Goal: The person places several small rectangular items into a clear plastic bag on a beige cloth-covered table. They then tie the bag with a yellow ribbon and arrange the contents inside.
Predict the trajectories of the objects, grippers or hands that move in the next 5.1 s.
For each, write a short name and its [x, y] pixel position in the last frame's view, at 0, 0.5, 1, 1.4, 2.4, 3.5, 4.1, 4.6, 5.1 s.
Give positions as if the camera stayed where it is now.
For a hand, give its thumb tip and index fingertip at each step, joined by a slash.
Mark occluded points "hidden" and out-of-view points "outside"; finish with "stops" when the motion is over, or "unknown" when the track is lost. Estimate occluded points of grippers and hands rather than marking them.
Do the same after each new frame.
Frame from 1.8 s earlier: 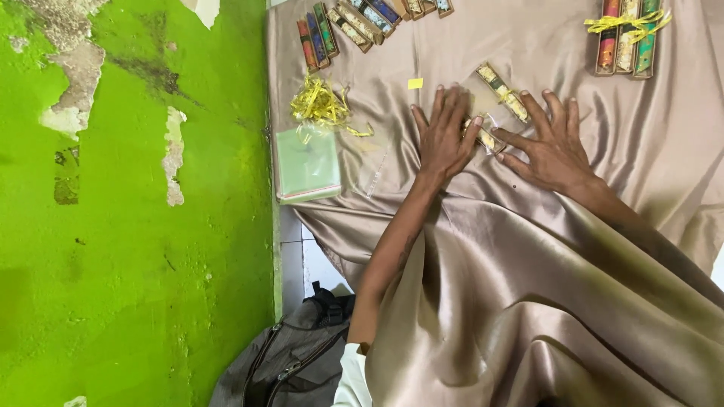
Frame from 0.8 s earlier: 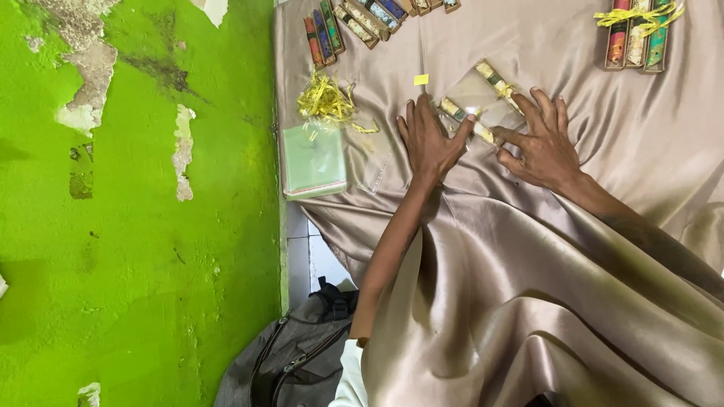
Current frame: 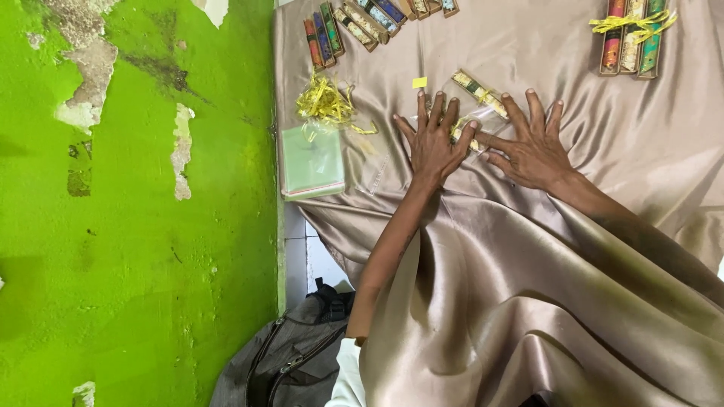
cream roll in ribboned box: [457, 131] [459, 133] [459, 134] [461, 137] [458, 138] [438, 123] [440, 124] [455, 132] [455, 133]
green roll in ribboned box: [652, 36] [652, 36] [652, 36] [652, 36] [553, 142] [514, 137] [524, 125] [530, 117] [536, 115]
left hand: [475, 124]/[458, 101] [474, 125]/[457, 100] [477, 129]/[467, 114] [479, 132]/[464, 105] [477, 138]/[465, 106] [493, 139]/[492, 126] [478, 126]/[465, 110] [447, 120]/[434, 110] [446, 120]/[433, 111]
right hand: [485, 156]/[476, 138] [484, 152]/[478, 140] [546, 128]/[548, 120] [656, 78]/[676, 53] [587, 147]/[587, 128] [526, 144]/[524, 133] [535, 139]/[541, 121] [539, 132]/[546, 114] [547, 128]/[554, 111]

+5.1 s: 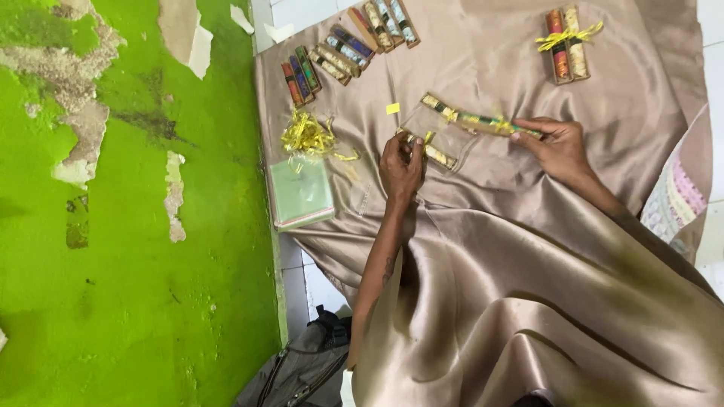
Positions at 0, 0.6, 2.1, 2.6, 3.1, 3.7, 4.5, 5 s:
cream roll in ribboned box: [430, 150] [428, 150] [429, 151] [420, 147] [420, 146] [414, 145] [428, 152] [430, 153]
green roll in ribboned box: [500, 127] [499, 123] [496, 130] [531, 137] [494, 148] [463, 152] [466, 142] [449, 133]
left hand: [420, 139]/[408, 133] [417, 139]/[409, 132] [418, 140]/[408, 134] [457, 171]/[436, 157] [447, 164]/[440, 166] [450, 174]/[441, 164] [438, 151]/[412, 119] [448, 156]/[420, 122]
right hand: [513, 137]/[517, 121] [512, 134]/[516, 119] [510, 139]/[513, 124] [551, 139]/[546, 126] [504, 154]/[505, 143] [478, 174]/[473, 160] [488, 162]/[482, 149] [481, 157]/[479, 149]

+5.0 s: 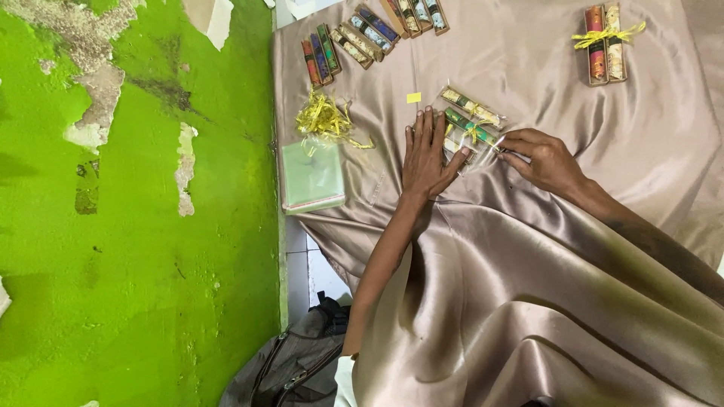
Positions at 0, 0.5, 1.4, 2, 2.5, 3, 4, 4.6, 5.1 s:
red roll in ribboned box: [596, 44] [596, 44] [596, 44] [596, 44] [596, 44] [596, 47] [580, 83] [565, 136] [521, 159]
left hand: [469, 152]/[442, 115] [470, 154]/[449, 118] [472, 154]/[451, 118] [472, 154]/[452, 121] [458, 149]/[436, 113] [453, 147]/[434, 120] stops
right hand: [502, 156]/[501, 147] [489, 149]/[509, 141] [475, 132]/[490, 108] [490, 145]/[492, 114] [583, 102]/[595, 80] [592, 91]/[601, 80] [587, 106]/[602, 87] [575, 148]/[578, 131] [534, 169]/[529, 153]

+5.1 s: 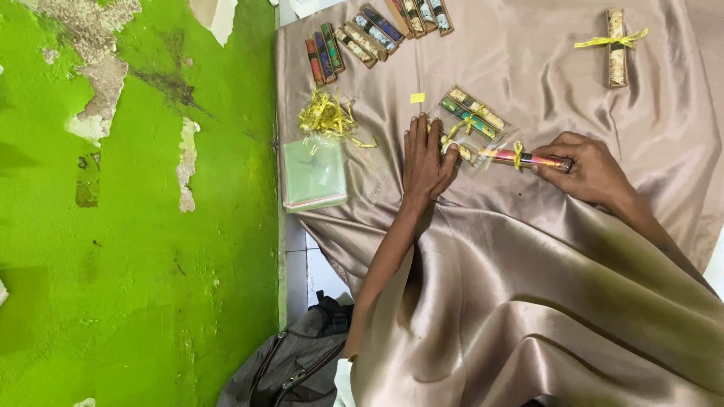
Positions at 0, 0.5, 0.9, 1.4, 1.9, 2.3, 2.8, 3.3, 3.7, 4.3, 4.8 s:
red roll in ribboned box: [525, 159] [494, 152] [480, 148] [461, 135] [461, 141] [458, 145] stops
left hand: [454, 145]/[438, 120] [455, 148]/[436, 121] [455, 147]/[422, 117] [457, 148]/[429, 118] [460, 144]/[443, 114] [462, 145]/[446, 114] [464, 143]/[447, 119] [469, 147]/[448, 122] stops
right hand: [538, 169]/[533, 153] [504, 173]/[505, 149] [500, 173]/[504, 157] [477, 165]/[485, 159] [474, 162]/[469, 143] [476, 162]/[464, 143] [463, 178]/[489, 158] [455, 181]/[493, 164] [462, 178]/[473, 132] [470, 171]/[474, 146] [468, 177]/[471, 146]

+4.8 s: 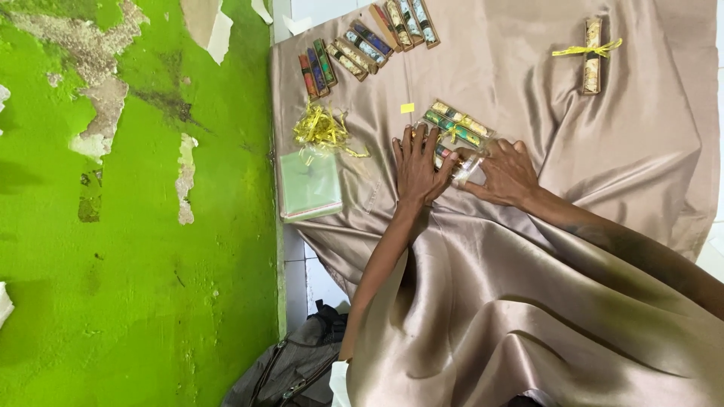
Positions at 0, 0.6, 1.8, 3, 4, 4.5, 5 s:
cream roll in ribboned box: [593, 55] [593, 55] [593, 55] [600, 57] [511, 165] [501, 164] [476, 157]
right hand: [458, 184]/[459, 153] [457, 185]/[458, 152] [570, 97]/[591, 94] [596, 77]/[615, 64] [534, 175]/[529, 160] [522, 179]/[522, 164] [495, 180]/[493, 162]

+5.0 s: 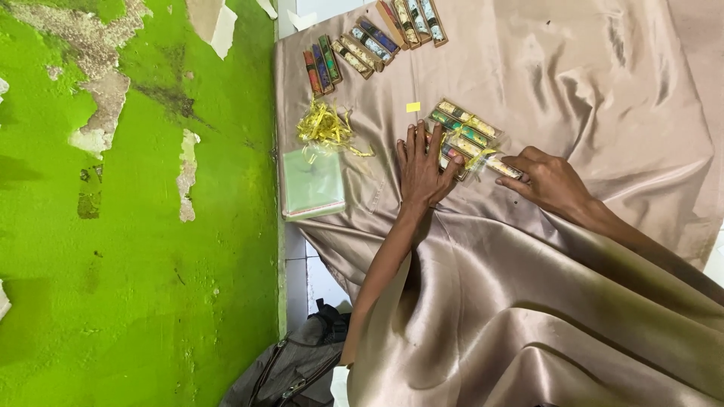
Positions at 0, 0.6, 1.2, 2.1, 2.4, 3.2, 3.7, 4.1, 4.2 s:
clear plastic bag: [456, 140] [456, 140] [456, 140] [460, 141] [467, 139] [473, 136] stops
cream roll in ribboned box: [467, 119] [467, 119] [468, 119] [477, 122] [491, 123] [499, 128] stops
cream roll in ribboned box: [442, 163] [443, 163] [444, 162] [441, 143] [440, 137] [445, 129] stops
green roll in ribboned box: [460, 128] [459, 128] [460, 128] [466, 130] [478, 130] [485, 130] stops
red roll in ribboned box: [449, 153] [449, 151] [450, 152] [448, 148] [455, 141] [458, 132] stops
cream roll in ribboned box: [485, 157] [472, 152] [466, 149] [458, 141] [468, 139] [472, 133] stops
left hand: [464, 158]/[438, 123] [464, 160]/[440, 126] [465, 158]/[439, 123] [461, 159]/[427, 123] [482, 198]/[460, 140] [469, 175]/[464, 148] [469, 168]/[466, 145] stops
right hand: [503, 181]/[502, 162] [502, 176]/[499, 164] [490, 177]/[490, 163] [492, 174]/[492, 149] [492, 173]/[501, 152] [490, 169]/[496, 145] [485, 171]/[498, 126] [491, 168]/[493, 130] [486, 169]/[492, 130]

